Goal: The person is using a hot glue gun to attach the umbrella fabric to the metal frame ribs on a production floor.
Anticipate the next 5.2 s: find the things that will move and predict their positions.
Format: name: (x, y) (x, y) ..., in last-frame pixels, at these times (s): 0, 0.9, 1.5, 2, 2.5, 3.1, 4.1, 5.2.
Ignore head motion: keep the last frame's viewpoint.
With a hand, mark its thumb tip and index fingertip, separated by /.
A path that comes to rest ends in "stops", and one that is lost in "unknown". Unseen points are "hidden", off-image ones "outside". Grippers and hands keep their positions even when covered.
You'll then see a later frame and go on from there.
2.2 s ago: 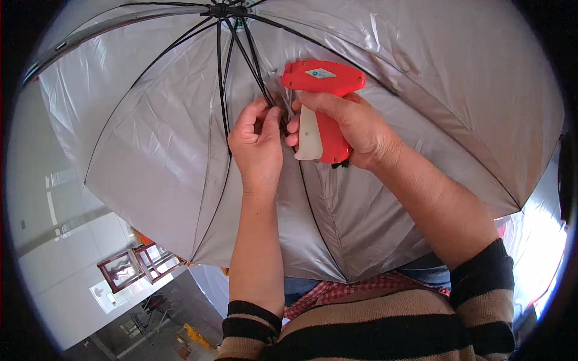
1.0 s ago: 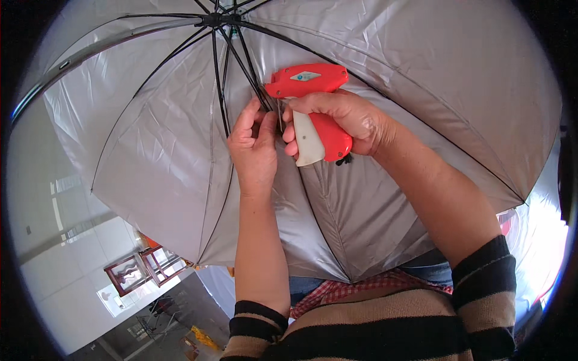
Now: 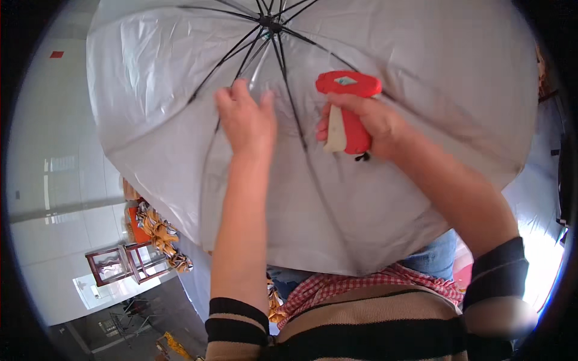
open silver umbrella with black ribs: (269, 65) (277, 62) (278, 64) (273, 62) (277, 71) (294, 74) (288, 71) (275, 79)
red tagging gun with blue-white label: (349, 104) (339, 106) (341, 102) (335, 99) (349, 103) (347, 121) (353, 114) (363, 115)
left hand: (257, 94)/(249, 88) (297, 109)/(296, 96) (299, 110)/(299, 96) (307, 107)/(306, 96) (258, 100)/(253, 97) (307, 114)/(305, 112) (308, 111)/(308, 111) (250, 101)/(243, 101)
right hand: (331, 94)/(326, 109) (324, 99)/(317, 115) (324, 99)/(322, 114) (318, 101)/(319, 112) (332, 95)/(327, 109) (333, 113)/(327, 124) (339, 109)/(333, 126) (341, 117)/(338, 122)

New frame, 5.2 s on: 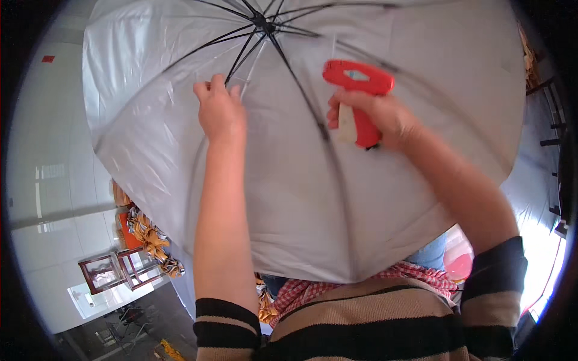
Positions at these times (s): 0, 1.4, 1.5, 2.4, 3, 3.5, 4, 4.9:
open silver umbrella with black ribs: (266, 67) (271, 60) (272, 59) (275, 61) (274, 60) (271, 57) (267, 54) (263, 61)
red tagging gun with blue-white label: (358, 97) (335, 105) (334, 104) (367, 91) (350, 114) (334, 100) (329, 93) (356, 88)
left hand: (239, 89)/(232, 90) (290, 103)/(289, 100) (291, 103)/(292, 100) (252, 95)/(247, 94) (289, 98)/(285, 96) (288, 99)/(287, 95) (287, 98)/(287, 91) (240, 88)/(234, 87)
right hand: (335, 99)/(332, 106) (321, 95)/(312, 112) (321, 95)/(312, 112) (344, 89)/(339, 100) (334, 109)/(329, 119) (315, 94)/(309, 106) (313, 88)/(307, 103) (335, 85)/(331, 99)

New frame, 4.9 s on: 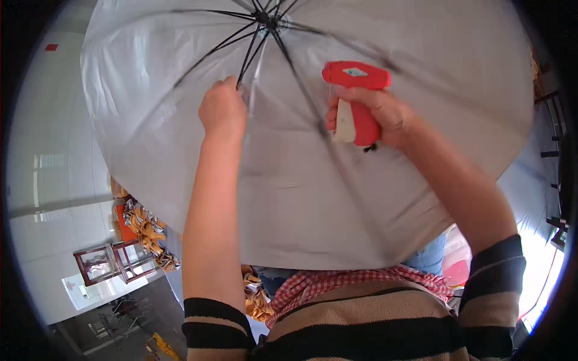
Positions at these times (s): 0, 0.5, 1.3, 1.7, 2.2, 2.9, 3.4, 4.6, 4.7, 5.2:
open silver umbrella with black ribs: (267, 63) (280, 55) (279, 54) (280, 52) (280, 51) (278, 60) (280, 62) (278, 61) (277, 60) (276, 66)
red tagging gun with blue-white label: (356, 97) (336, 97) (338, 102) (341, 97) (336, 96) (332, 115) (329, 110) (330, 105) (340, 104) (352, 131)
left hand: (244, 89)/(238, 88) (294, 99)/(289, 97) (299, 101)/(297, 86) (297, 101)/(297, 87) (300, 99)/(300, 86) (287, 99)/(281, 95) (291, 109)/(291, 105) (293, 108)/(292, 106) (280, 104)/(279, 102) (307, 96)/(289, 88)
right hand: (336, 93)/(331, 106) (320, 88)/(314, 98) (320, 96)/(315, 108) (326, 89)/(317, 105) (316, 93)/(316, 106) (317, 102)/(312, 114) (314, 104)/(309, 116) (311, 102)/(314, 119) (321, 100)/(322, 117) (339, 119)/(331, 120)

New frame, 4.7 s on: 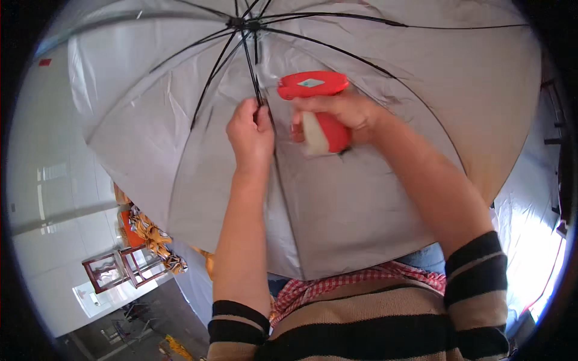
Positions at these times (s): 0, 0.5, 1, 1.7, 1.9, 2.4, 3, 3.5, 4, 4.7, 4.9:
open silver umbrella with black ribs: (253, 65) (252, 71) (248, 67) (249, 65) (249, 64) (246, 67) (245, 68) (256, 75) (251, 65) (257, 69) (268, 89)
red tagging gun with blue-white label: (316, 105) (333, 129) (311, 105) (310, 106) (308, 106) (309, 104) (329, 98) (315, 124) (315, 108) (343, 119) (459, 133)
left hand: (260, 109)/(259, 106) (286, 97)/(267, 91) (268, 104)/(267, 101) (272, 105)/(271, 100) (271, 105)/(271, 100) (271, 105)/(271, 101) (256, 103)/(255, 102) (267, 108)/(260, 108) (270, 106)/(267, 98) (273, 114)/(262, 101) (317, 168)/(296, 142)
right hand: (295, 103)/(299, 120) (316, 121)/(310, 121) (294, 101)/(290, 112) (293, 98)/(287, 114) (291, 97)/(287, 115) (290, 101)/(289, 115) (310, 95)/(310, 108) (299, 119)/(294, 130) (298, 101)/(294, 111) (326, 112)/(320, 124) (454, 130)/(432, 132)

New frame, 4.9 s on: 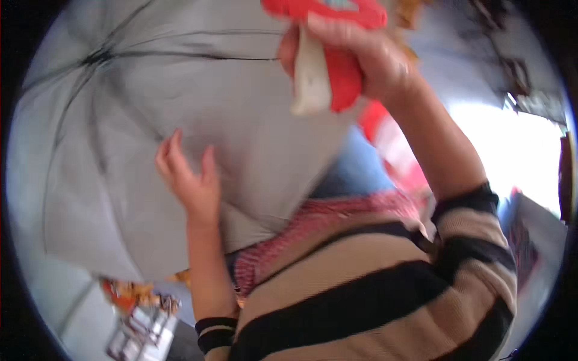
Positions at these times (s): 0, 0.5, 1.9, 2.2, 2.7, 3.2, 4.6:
open silver umbrella with black ribs: (135, 99) (156, 85) (191, 144) (159, 103) (159, 100) (160, 103) (160, 93)
red tagging gun with blue-white label: (327, 43) (403, 143) (394, 160) hidden hidden hidden hidden
red tagging gun with yellow label: hidden hidden (441, 128) (228, 140) (214, 128) stops
left hand: (210, 147)/(179, 133) (258, 210)/(250, 210) (172, 149)/(159, 148) (177, 135)/(168, 138) (182, 135)/(180, 130) stops
right hand: (302, 38)/(287, 55) (404, 145)/(404, 139) (439, 159)/(420, 143) (213, 146)/(215, 144) (198, 137)/(201, 139) (197, 138)/(199, 143) (194, 139)/(198, 145)

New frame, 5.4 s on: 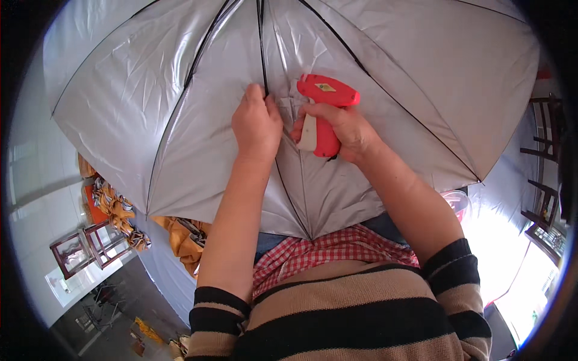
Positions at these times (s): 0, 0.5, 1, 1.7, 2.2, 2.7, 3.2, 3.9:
red tagging gun with yellow label: (324, 110) (323, 118) (317, 116) (330, 106) (320, 112) (320, 118) (321, 115) (332, 136)
left hand: (270, 98)/(261, 90) (278, 101)/(279, 96) (280, 99)/(281, 95) (255, 94)/(255, 93) (269, 95)/(259, 90) (274, 103)/(272, 98) (281, 101)/(282, 97) (253, 86)/(240, 79)
right hand: (308, 110)/(304, 113) (306, 118)/(303, 122) (302, 115)/(296, 123) (306, 111)/(301, 119) (305, 109)/(301, 112) (303, 117)/(299, 122) (305, 115)/(301, 121) (316, 134)/(311, 136)

